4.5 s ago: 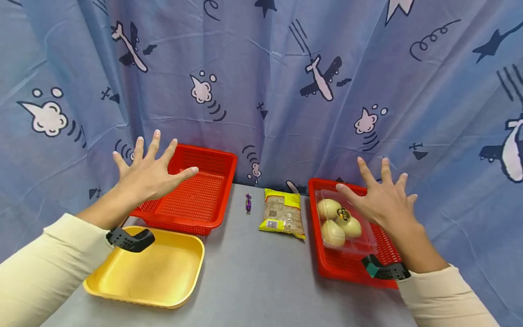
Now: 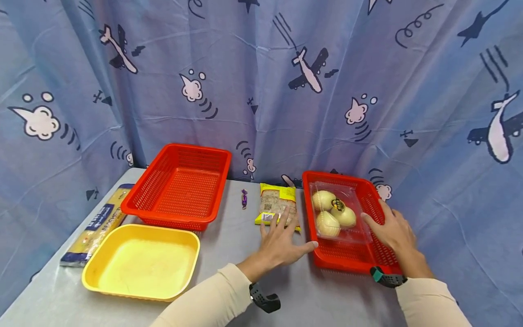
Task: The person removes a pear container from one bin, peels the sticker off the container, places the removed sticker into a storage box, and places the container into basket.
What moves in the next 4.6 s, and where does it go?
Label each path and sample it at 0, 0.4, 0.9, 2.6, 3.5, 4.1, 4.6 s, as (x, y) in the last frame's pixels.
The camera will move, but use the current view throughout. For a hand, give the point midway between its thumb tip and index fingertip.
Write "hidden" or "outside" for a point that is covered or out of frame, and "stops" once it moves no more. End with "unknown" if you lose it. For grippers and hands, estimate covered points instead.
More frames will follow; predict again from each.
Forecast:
clear plastic container of pears: (340, 213) (340, 213) (340, 213) (340, 213) (344, 207) (353, 205) (356, 202)
round black and yellow sticker: (337, 205) (337, 205) (337, 205) (337, 205) (343, 198) (351, 196) (355, 192)
right hand: (379, 206) (378, 207) (375, 207) (364, 216) (367, 211) (376, 210) (382, 207)

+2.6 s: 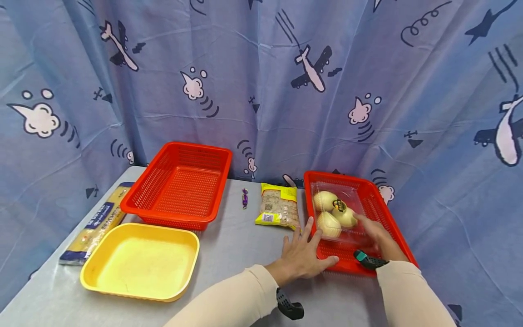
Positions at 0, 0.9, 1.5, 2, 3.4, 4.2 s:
clear plastic container of pears: (341, 213) (346, 208) (355, 207) (358, 204) (362, 195) (350, 197)
round black and yellow sticker: (339, 205) (345, 199) (354, 197) (357, 194) (362, 183) (349, 182)
right hand: (366, 218) (370, 213) (379, 212) (385, 209) (398, 202) (385, 200)

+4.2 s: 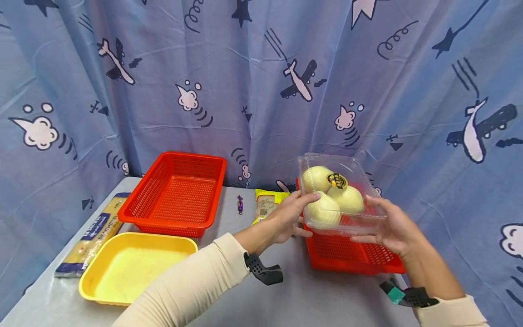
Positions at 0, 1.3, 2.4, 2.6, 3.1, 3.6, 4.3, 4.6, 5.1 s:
clear plastic container of pears: (339, 193) (301, 204) (269, 227) (267, 230) (262, 237) (259, 244) (255, 249) stops
round black and yellow sticker: (337, 181) (300, 190) (270, 215) (267, 218) (263, 226) (259, 233) (256, 239) stops
left hand: (324, 192) (289, 204) (256, 232) (254, 236) (246, 242) (244, 249) (242, 255) stops
right hand: (371, 197) (336, 211) (304, 238) (301, 240) (296, 247) (292, 253) (289, 259) (288, 260) (292, 251)

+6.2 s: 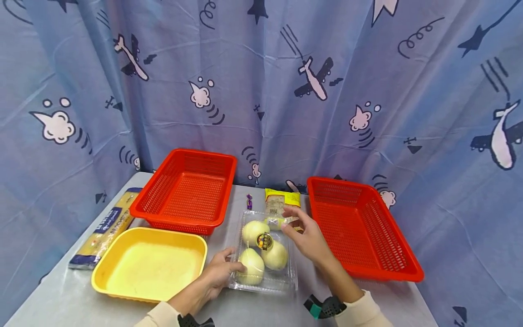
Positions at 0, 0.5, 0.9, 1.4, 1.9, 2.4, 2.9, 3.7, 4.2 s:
right hand: (290, 216) (284, 215) (277, 220) (273, 225) (273, 229) (271, 231) (271, 234) (270, 236) (274, 233)

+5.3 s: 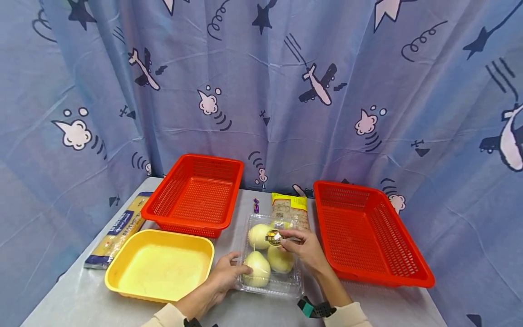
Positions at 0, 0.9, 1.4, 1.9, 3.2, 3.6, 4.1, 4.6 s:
left hand: (255, 261) (238, 238) (220, 234) (200, 233) (150, 244) (142, 249) (139, 261) (138, 266)

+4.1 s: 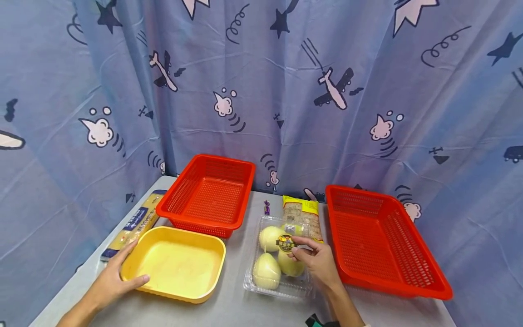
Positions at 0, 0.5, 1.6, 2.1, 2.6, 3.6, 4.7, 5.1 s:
round black and yellow sticker: (285, 243) (281, 237) (238, 218) (210, 217) (194, 225) (180, 240) (170, 259) (175, 261)
right hand: (300, 244) (296, 238) (253, 219) (225, 219) (208, 225) (193, 241) (183, 258) (190, 255)

